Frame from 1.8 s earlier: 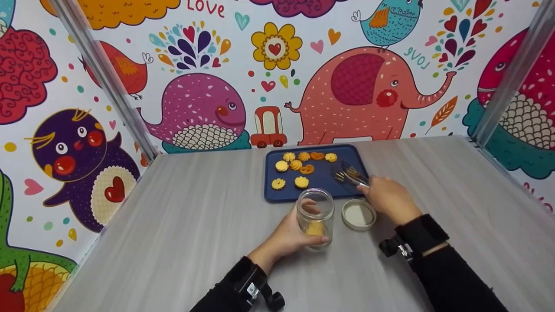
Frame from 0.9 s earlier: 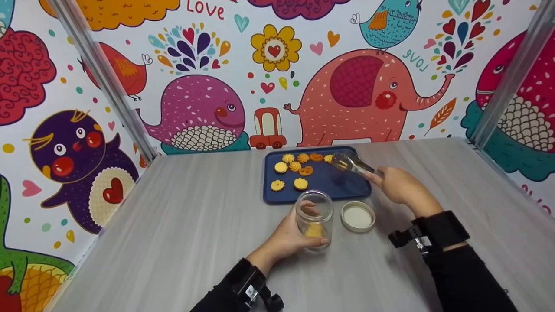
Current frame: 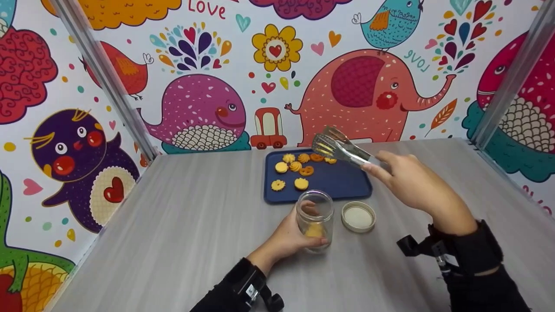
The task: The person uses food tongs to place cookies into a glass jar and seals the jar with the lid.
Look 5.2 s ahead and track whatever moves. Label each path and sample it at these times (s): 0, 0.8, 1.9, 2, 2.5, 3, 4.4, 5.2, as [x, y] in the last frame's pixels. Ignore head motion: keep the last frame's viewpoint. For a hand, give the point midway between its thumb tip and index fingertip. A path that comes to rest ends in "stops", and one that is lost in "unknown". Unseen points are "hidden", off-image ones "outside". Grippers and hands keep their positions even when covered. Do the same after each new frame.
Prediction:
metal food tongs: [349, 153] [341, 182] [343, 195] [343, 194] [343, 195] [344, 182] [351, 161] [346, 159]
yellow butter cookie: [325, 147] [314, 183] [316, 198] [316, 198] [316, 200] [313, 232] stops
right hand: [366, 174] [362, 197] [359, 210] [359, 210] [359, 210] [360, 196] [360, 174] [354, 171]

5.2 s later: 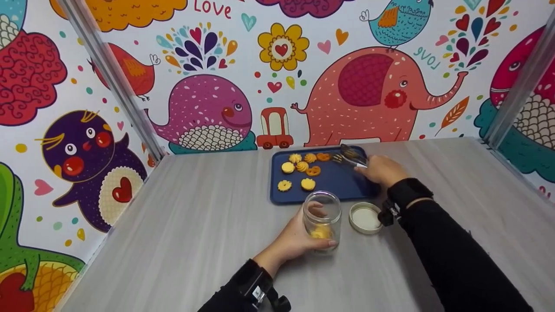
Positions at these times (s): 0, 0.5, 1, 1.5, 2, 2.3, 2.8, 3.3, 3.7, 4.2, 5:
metal food tongs: [354, 159] [355, 162] [360, 173] [366, 180] [367, 180] [367, 174] [365, 161] [356, 176] [351, 188] [353, 189] [351, 194]
yellow swirl cookie: [339, 159] [341, 160] [347, 172] [352, 178] [353, 177] [350, 170] [340, 157] [328, 174] [323, 186] [325, 188] [324, 195]
right hand: [362, 171] [363, 174] [372, 187] [378, 196] [378, 193] [380, 187] [379, 180] [373, 189] [370, 203] [371, 207] [368, 212]

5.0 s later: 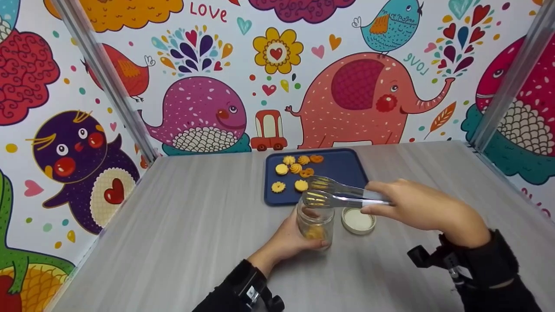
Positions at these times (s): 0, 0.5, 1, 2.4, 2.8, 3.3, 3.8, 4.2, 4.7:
metal food tongs: [343, 195] [343, 194] [344, 194] [327, 184] [317, 185] [316, 185] [319, 185] [323, 184] [327, 187]
yellow swirl cookie: [317, 196] [316, 198] [315, 232] hidden hidden hidden hidden hidden hidden
round yellow cookie: [301, 185] [301, 185] [301, 185] [301, 185] [301, 185] [301, 185] [308, 183] [312, 180] [315, 182]
right hand: [360, 212] [360, 212] [361, 210] [342, 196] [333, 198] [334, 199] [335, 203] [338, 201] [340, 202]

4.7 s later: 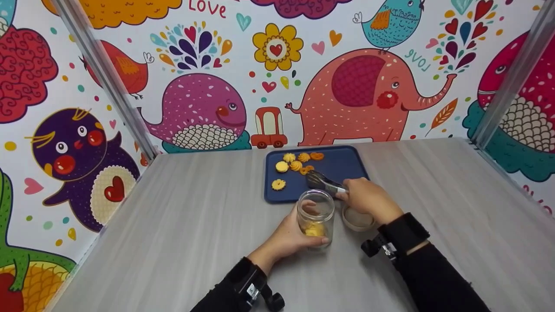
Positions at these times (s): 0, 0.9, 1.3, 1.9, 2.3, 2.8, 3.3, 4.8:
metal food tongs: [327, 185] [345, 168] [342, 169] [341, 186] [341, 192] [340, 191] [341, 188] [312, 174]
round yellow cookie: [315, 179] [323, 161] [320, 163] [317, 183] [316, 189] [316, 189] [315, 228] [315, 228]
right hand: [341, 199] [357, 185] [363, 188] [361, 204] [361, 210] [362, 210] [363, 207] [326, 183]

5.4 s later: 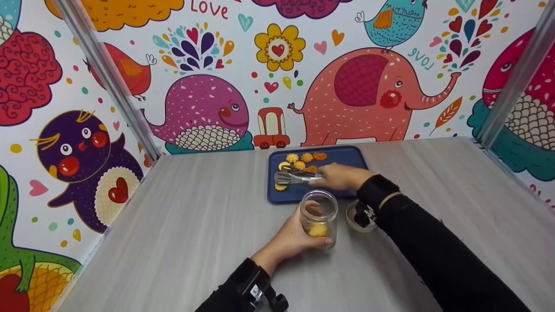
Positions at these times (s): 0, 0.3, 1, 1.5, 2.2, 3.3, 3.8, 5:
metal food tongs: [299, 177] [297, 182] [300, 182] [315, 165] [342, 148] [346, 184] [348, 193] [349, 192]
yellow flower-shaped cookie: [280, 185] [280, 185] [284, 183] [299, 163] [321, 138] [320, 183] [322, 193] [320, 208]
right hand: [313, 182] [311, 187] [312, 190] [331, 178] [361, 171] [373, 201] [373, 210] [372, 210]

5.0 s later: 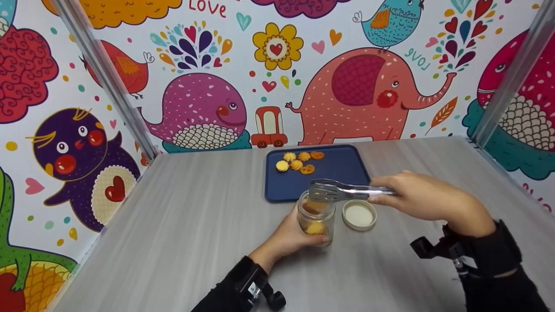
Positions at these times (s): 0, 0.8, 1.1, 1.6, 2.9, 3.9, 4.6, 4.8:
metal food tongs: [346, 191] [350, 179] [356, 170] [356, 162] [328, 164] [329, 169] [317, 168] [324, 171]
yellow flower-shaped cookie: [317, 206] [316, 226] stops
right hand: [368, 208] [370, 196] [372, 185] [367, 180] [338, 170] [341, 179] [326, 179] [335, 184]

